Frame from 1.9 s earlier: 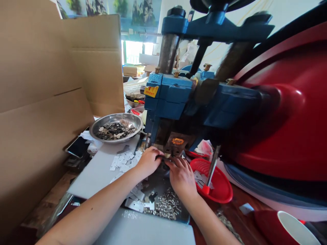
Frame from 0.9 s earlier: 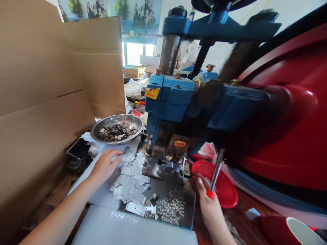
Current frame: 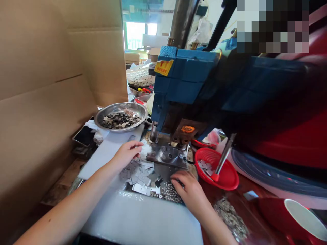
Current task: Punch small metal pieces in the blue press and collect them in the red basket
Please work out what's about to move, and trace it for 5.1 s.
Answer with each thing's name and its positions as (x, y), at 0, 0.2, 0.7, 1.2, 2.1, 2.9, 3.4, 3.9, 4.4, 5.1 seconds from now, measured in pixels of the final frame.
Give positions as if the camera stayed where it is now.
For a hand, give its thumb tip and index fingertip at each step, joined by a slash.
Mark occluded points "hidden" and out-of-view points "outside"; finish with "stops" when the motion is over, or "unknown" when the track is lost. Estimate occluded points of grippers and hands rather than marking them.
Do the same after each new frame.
flat silver metal strip: (143, 148) (157, 161) (159, 165) (157, 166) (169, 154) (171, 150) (170, 149) (170, 149) (170, 149) hidden
small dark metal piece: hidden hidden hidden hidden hidden hidden hidden (160, 173) (162, 154) (169, 146)
left hand: (141, 148)/(143, 146) (150, 158)/(154, 155) (151, 163)/(157, 159) (154, 169)/(156, 162) (168, 153)/(164, 156) (163, 153)/(164, 151) (158, 183)/(158, 179) (158, 177)/(161, 176) (158, 156)/(162, 153) (167, 146)/(168, 145)
right hand: (175, 179)/(172, 180) (169, 182)/(166, 184) (175, 160)/(174, 161) (177, 154)/(170, 149) (175, 155)/(173, 154) (181, 155)/(179, 152) (182, 167)/(179, 164) (180, 167)/(178, 163) (176, 150)/(174, 149) (175, 155)/(173, 148)

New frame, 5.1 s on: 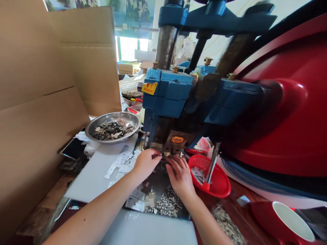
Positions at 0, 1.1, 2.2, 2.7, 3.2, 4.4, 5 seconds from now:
flat silver metal strip: hidden hidden hidden hidden hidden (148, 179) (164, 160)
left hand: (159, 156)/(161, 155) (159, 155)/(161, 154) (145, 186)/(145, 181) (143, 182)/(144, 178) (141, 181)/(143, 177) (146, 167)/(152, 172) (160, 161)/(162, 159)
right hand: (168, 165)/(166, 158) (164, 165)/(164, 159) (171, 157)/(171, 159) (182, 181)/(179, 178) (170, 186)/(168, 188) (156, 175)/(154, 171) (168, 163)/(166, 161)

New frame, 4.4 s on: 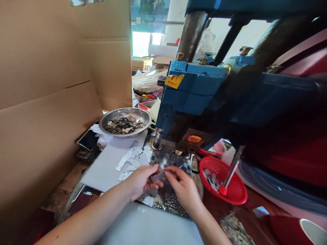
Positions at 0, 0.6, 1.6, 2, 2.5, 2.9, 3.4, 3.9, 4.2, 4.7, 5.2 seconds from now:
flat silver metal strip: (158, 176) (176, 159) stops
small dark metal piece: hidden hidden hidden hidden hidden hidden (162, 176) (162, 177) (162, 177) (162, 178) (165, 168)
left hand: (157, 164)/(163, 169) (171, 159)/(174, 158) (160, 197)/(160, 187) (151, 178)/(153, 175) (150, 169)/(153, 169) (162, 179)/(162, 182) (160, 177)/(162, 179) (160, 179)/(164, 179) (160, 179)/(164, 178) (160, 178)/(163, 177) (161, 169)/(164, 168)
right hand: (168, 172)/(165, 168) (180, 162)/(178, 160) (169, 189)/(163, 185) (159, 182)/(156, 179) (165, 180)/(163, 181) (182, 178)/(178, 177) (196, 175)/(185, 165) (196, 179)/(187, 170) (194, 180)/(183, 172) (196, 179)/(188, 172) (187, 165)/(184, 166)

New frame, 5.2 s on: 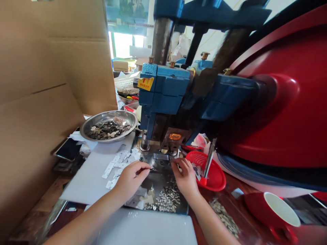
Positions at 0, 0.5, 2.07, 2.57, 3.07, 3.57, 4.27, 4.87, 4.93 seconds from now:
flat silver metal strip: hidden hidden hidden hidden hidden (120, 151) (150, 168) stops
small dark metal piece: (152, 168) (156, 156) (159, 156) hidden hidden hidden hidden hidden hidden
left hand: (148, 170)/(151, 169) (153, 157)/(155, 155) (121, 155)/(123, 152) (115, 157)/(116, 153) (113, 155)/(115, 152) (121, 153)/(120, 152) (146, 165)/(148, 162) stops
right hand: (172, 163)/(170, 163) (161, 164)/(160, 156) unknown

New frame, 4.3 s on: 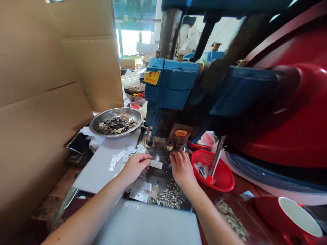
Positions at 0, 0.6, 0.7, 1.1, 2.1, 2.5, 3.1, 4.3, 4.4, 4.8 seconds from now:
flat silver metal strip: (155, 164) (156, 165) (156, 165) (165, 156) stops
small dark metal piece: hidden hidden hidden hidden hidden (157, 183) (156, 184) (166, 154) (166, 152) (163, 151)
left hand: (151, 161)/(153, 159) (150, 163)/(153, 160) (150, 163)/(153, 160) (162, 154)/(163, 153) (156, 191)/(158, 183) (156, 189)/(156, 185) (153, 182)/(158, 178) (162, 154)/(165, 154) (163, 152)/(166, 152) (163, 151)/(165, 150)
right hand: (171, 157)/(168, 159) (167, 151)/(168, 153) (168, 151)/(168, 153) (170, 155)/(170, 156) (180, 173)/(176, 171) (182, 172)/(178, 171) (179, 166)/(177, 167) (176, 159)/(171, 153) (176, 158)/(169, 153) (176, 160)/(167, 152)

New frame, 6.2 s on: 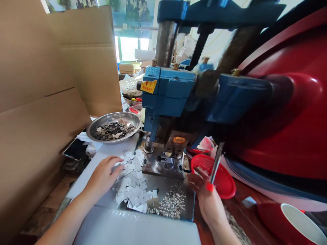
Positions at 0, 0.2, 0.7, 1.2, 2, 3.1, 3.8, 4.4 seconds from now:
flat silver metal strip: hidden hidden (116, 166) (138, 174) (160, 174) (162, 156) (165, 159) (165, 159)
left hand: (122, 166)/(123, 160) (115, 170)/(114, 161) (110, 173)/(110, 169) (137, 174)/(140, 169) (157, 168)/(157, 164) (160, 157)/(164, 152) (154, 196)/(155, 193) (151, 182)/(157, 178)
right hand: (204, 174)/(191, 167) (173, 162)/(173, 159) (200, 176)/(199, 174) (169, 188)/(166, 193) (167, 167)/(162, 162) (167, 157)/(166, 154) (179, 173)/(175, 171) (174, 174)/(172, 174)

